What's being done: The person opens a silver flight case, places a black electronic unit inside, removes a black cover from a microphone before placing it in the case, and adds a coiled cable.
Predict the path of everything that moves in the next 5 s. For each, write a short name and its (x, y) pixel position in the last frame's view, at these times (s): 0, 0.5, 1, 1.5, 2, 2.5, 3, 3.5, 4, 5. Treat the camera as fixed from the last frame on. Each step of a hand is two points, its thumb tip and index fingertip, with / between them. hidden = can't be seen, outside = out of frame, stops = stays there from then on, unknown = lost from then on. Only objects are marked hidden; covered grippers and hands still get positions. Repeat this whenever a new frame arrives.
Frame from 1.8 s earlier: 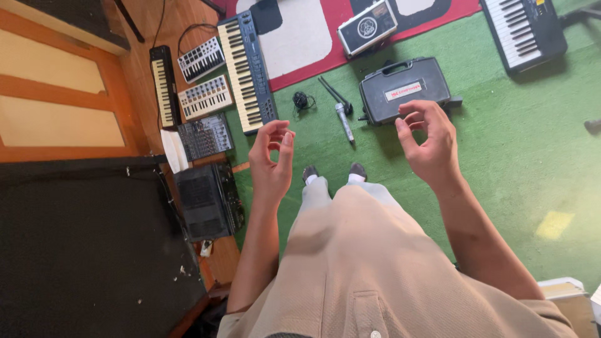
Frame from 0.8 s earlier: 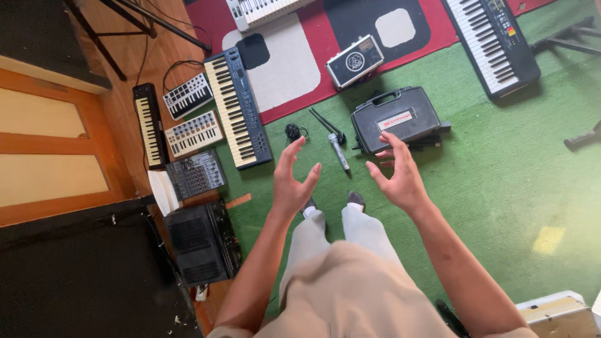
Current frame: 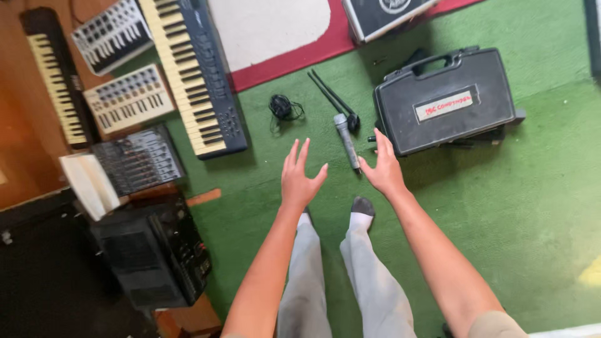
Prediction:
silver wireless microphone: (347, 143) (347, 143) (347, 143) (363, 133) (357, 141) (360, 158) (340, 181) (330, 241) outside outside
black fabric microphone cover: (354, 123) (354, 123) (354, 123) (359, 131) (366, 140) (372, 173) (354, 198) (353, 249) outside outside
left hand: (324, 171)/(306, 143) (332, 144)/(317, 122) (332, 141)/(318, 120) (335, 136)/(322, 117) (331, 142)/(328, 128) (343, 180)/(348, 171) (325, 269)/(327, 263) outside outside unknown
right hand: (359, 164)/(376, 133) (368, 137)/(386, 109) (360, 138)/(379, 110) (358, 137)/(368, 123) (352, 144)/(359, 136) (357, 179)/(364, 166) (346, 254)/(352, 232) outside outside unknown

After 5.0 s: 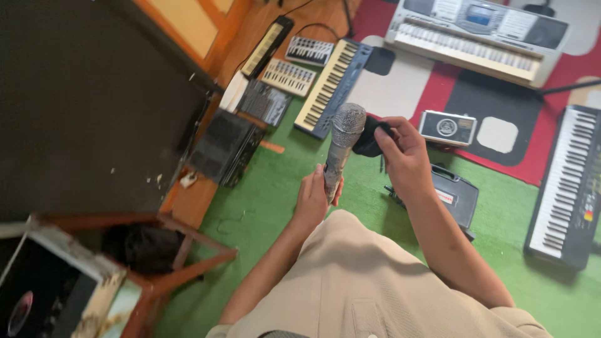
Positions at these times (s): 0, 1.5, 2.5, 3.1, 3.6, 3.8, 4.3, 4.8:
silver wireless microphone: (339, 152) (118, 309) (45, 296) outside outside outside outside outside
black fabric microphone cover: (371, 137) (112, 284) (12, 267) outside outside outside outside outside
left hand: (319, 165)/(339, 184) (112, 328)/(152, 310) (72, 298)/(91, 288) (40, 326)/(47, 313) outside outside outside outside
right hand: (378, 133)/(376, 125) (112, 276)/(72, 270) (16, 259)/outside outside outside outside outside outside

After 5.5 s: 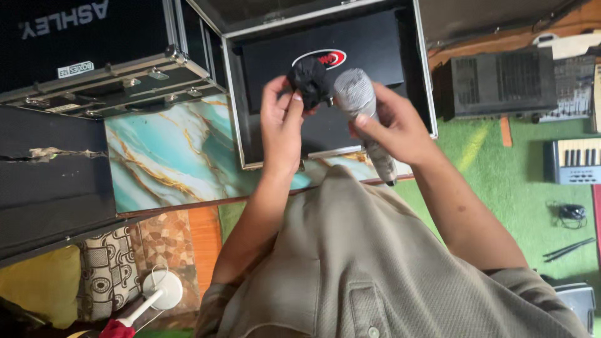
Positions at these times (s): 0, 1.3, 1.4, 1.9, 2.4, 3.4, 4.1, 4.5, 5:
silver wireless microphone: (368, 130) (358, 127) (359, 127) (368, 124) (372, 122) (373, 141) (367, 127) (361, 121) (359, 121)
black fabric microphone cover: (310, 81) (335, 78) (336, 76) (333, 76) (339, 81) (344, 89) (328, 94) (328, 88) (335, 85)
left hand: (299, 94)/(296, 83) (322, 97)/(318, 87) (323, 97)/(322, 87) (320, 100)/(319, 95) (345, 112)/(346, 102) (344, 118)/(336, 107) (329, 94)/(331, 81) (328, 101)/(324, 90) (334, 112)/(332, 98)
right hand: (356, 120)/(345, 95) (349, 139)/(331, 90) (349, 138)/(331, 88) (350, 114)/(346, 73) (349, 114)/(354, 68) (351, 105)/(351, 67) (348, 118)/(342, 78) (339, 118)/(342, 84) (342, 122)/(349, 88)

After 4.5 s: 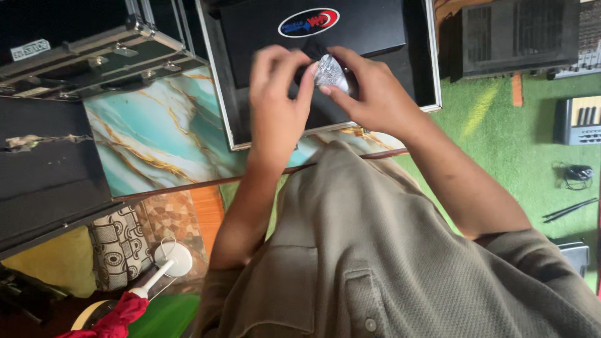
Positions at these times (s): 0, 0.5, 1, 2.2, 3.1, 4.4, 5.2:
silver wireless microphone: (352, 92) (350, 91) (352, 96) (363, 105) (368, 112) (361, 100) (358, 94)
black fabric microphone cover: (313, 54) (322, 50) (326, 59) (338, 33) (340, 35) (328, 36) (327, 40)
left hand: (313, 70)/(307, 57) (322, 83)/(319, 66) (332, 97)/(333, 82) (330, 67)/(324, 50) (336, 67)/(331, 52) (330, 67)/(327, 52) (326, 73)/(325, 63)
right hand: (326, 90)/(329, 49) (332, 93)/(339, 53) (338, 96)/(344, 35) (363, 42)/(340, 65) (356, 57)/(355, 20) (336, 88)/(353, 30) (339, 91)/(355, 50)

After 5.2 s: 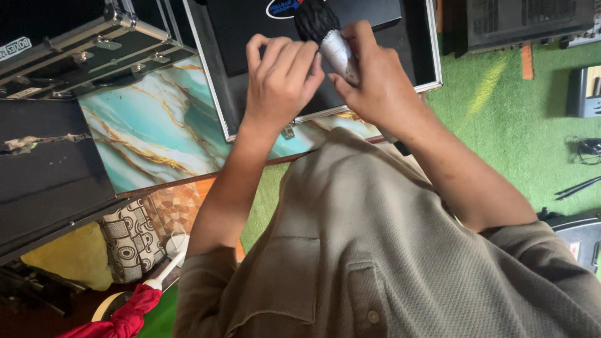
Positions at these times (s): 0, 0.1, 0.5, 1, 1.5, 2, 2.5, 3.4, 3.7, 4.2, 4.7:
silver wireless microphone: (352, 77) (351, 77) (349, 85) (346, 76) (336, 69) (337, 68) (336, 75) (310, 83) (284, 73) (275, 83) (273, 92)
black fabric microphone cover: (316, 20) (312, 16) (312, 17) (307, 19) (286, 27) (285, 24) (284, 28) (248, 46) (226, 57) (232, 85) (242, 96)
left hand: (317, 56)/(315, 45) (312, 53)/(313, 37) (313, 48)/(311, 34) (308, 54)/(308, 46) (285, 38)/(304, 21) (285, 50)/(311, 25) (287, 60)/(310, 28) (265, 55)/(247, 15) (236, 52)/(221, 30) (246, 85)/(231, 68) (251, 109)/(235, 90)
right hand: (332, 75)/(346, 29) (334, 76)/(345, 29) (329, 83)/(339, 32) (329, 80)/(342, 36) (321, 84)/(322, 34) (323, 79)/(321, 36) (328, 78)/(310, 48) (303, 88)/(285, 63) (318, 98)/(314, 65) (309, 97)/(304, 72) (305, 97)/(298, 79)

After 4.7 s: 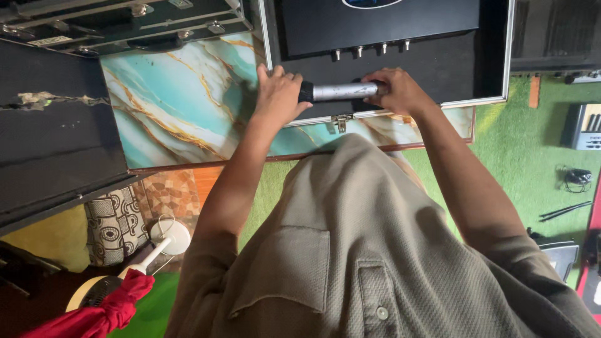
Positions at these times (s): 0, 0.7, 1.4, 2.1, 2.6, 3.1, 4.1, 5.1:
silver wireless microphone: (338, 92) (332, 106) (338, 92) (341, 73) (341, 71) (342, 68) (342, 68) hidden
black fabric microphone cover: (302, 91) (304, 108) (304, 94) (305, 79) (304, 77) (317, 102) (372, 205) hidden
left hand: (310, 106)/(297, 84) (311, 103)/(298, 93) (312, 107)/(305, 83) (307, 91)/(296, 72) (311, 90)/(297, 60) (325, 68)/(310, 32) (476, 220)/(504, 189) outside
right hand: (368, 102)/(364, 82) (361, 96)/(360, 88) (370, 94)/(372, 73) (384, 69)/(391, 51) (384, 75)/(391, 54) (375, 66)/(382, 41) (528, 305)/(573, 298) outside

